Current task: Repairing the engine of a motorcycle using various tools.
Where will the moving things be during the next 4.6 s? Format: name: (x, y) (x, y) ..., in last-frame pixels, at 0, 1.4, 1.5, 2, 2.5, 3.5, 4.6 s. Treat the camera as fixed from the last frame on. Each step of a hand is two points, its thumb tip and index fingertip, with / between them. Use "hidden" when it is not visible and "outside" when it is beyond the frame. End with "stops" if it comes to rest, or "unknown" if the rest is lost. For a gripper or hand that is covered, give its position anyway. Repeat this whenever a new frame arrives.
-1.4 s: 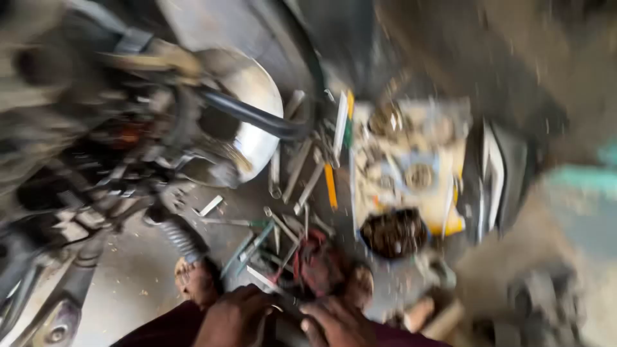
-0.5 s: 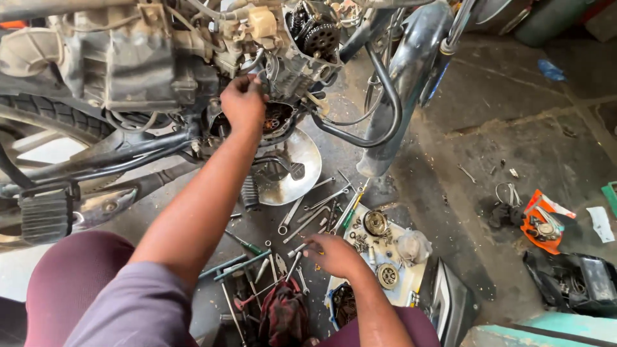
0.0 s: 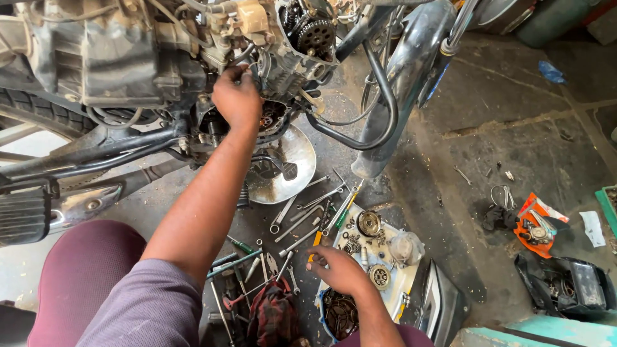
left hand: (247, 72)/(245, 67) (253, 60)/(245, 55) (253, 61)/(249, 57) (254, 78)/(253, 62) (252, 52)/(248, 60) (245, 53)/(249, 68) (236, 64)/(235, 57)
right hand: (309, 266)/(309, 251) (320, 276)/(319, 261) (321, 276)/(319, 262) (322, 273)/(321, 259) (322, 272)/(321, 257) (327, 269)/(327, 253) (335, 267)/(334, 251)

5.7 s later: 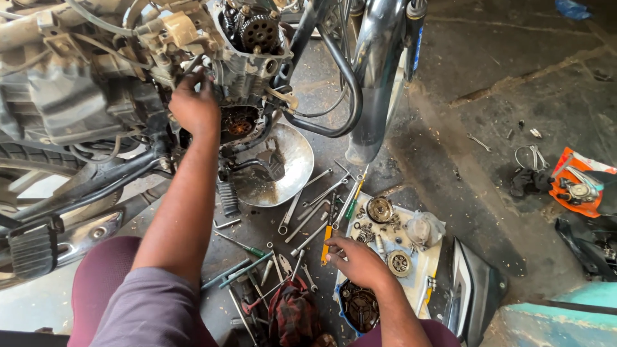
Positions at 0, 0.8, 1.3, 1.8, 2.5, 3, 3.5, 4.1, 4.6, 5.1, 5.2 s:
left hand: (210, 75)/(199, 66) (206, 77)/(207, 62) (205, 72)/(205, 69) (206, 80)/(209, 58) (199, 70)/(202, 60) (203, 51)/(198, 62) (202, 50)/(192, 39) (191, 55)/(184, 42) (193, 64)/(192, 57) (191, 50)/(197, 62) (192, 48)/(194, 57)

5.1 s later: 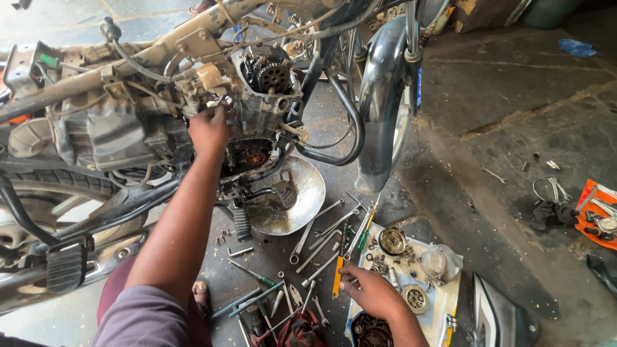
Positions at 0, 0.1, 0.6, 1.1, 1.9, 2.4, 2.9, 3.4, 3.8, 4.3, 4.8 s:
left hand: (224, 103)/(229, 112) (226, 102)/(227, 109) (231, 120)/(232, 107) (221, 116)/(222, 108) (226, 105)/(223, 97) (225, 108)/(218, 100) (232, 114)/(229, 111) (233, 121)/(230, 108) (233, 117)/(232, 106) (234, 127)/(233, 112) (225, 132)/(226, 131)
right hand: (343, 287)/(343, 272) (341, 286)/(342, 272) (343, 285)/(343, 272) (345, 287)/(345, 275) (343, 290)/(344, 278) (343, 289)/(343, 277) (323, 260)/(324, 251) (266, 106)/(269, 91) (262, 103)/(263, 94) (281, 102)/(273, 89) (340, 112)/(337, 102)

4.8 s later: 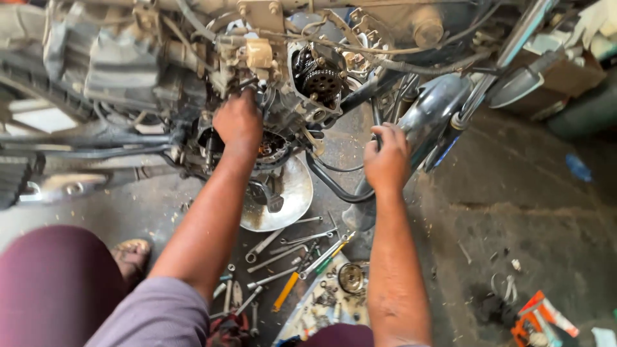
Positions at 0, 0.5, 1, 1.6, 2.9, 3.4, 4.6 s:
left hand: (249, 99)/(251, 98) (256, 94)/(250, 97) (241, 90)/(237, 92) (235, 89)/(231, 94) (259, 77)/(247, 79) (261, 80)/(249, 85) (252, 79)/(253, 79)

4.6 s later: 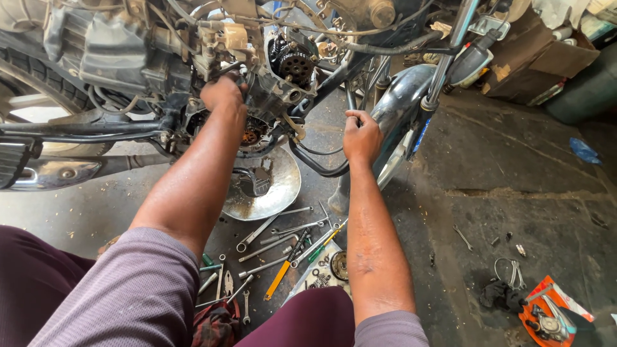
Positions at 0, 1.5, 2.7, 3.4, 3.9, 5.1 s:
left hand: (233, 73)/(234, 74) (199, 223)/(195, 222) (236, 160)/(228, 165) (223, 147)/(229, 154) (243, 136)/(251, 153) (294, 289)/(289, 288)
right hand: (353, 119)/(349, 112) (348, 73)/(361, 62) (357, 179)/(364, 170) (351, 177)/(395, 171) (352, 176)/(399, 174) (369, 200)/(372, 197)

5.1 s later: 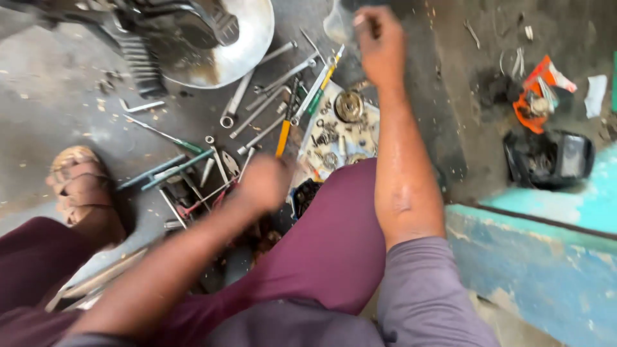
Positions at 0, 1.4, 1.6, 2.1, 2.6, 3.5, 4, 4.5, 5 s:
long silver ring spanner: (312, 93) (255, 53) outside outside outside outside outside outside outside
left hand: (289, 171)/(283, 171) (225, 125)/(222, 122) outside outside outside outside outside outside outside
right hand: (360, 20)/(362, 14) (278, 90)/(277, 83) outside outside outside outside outside outside outside

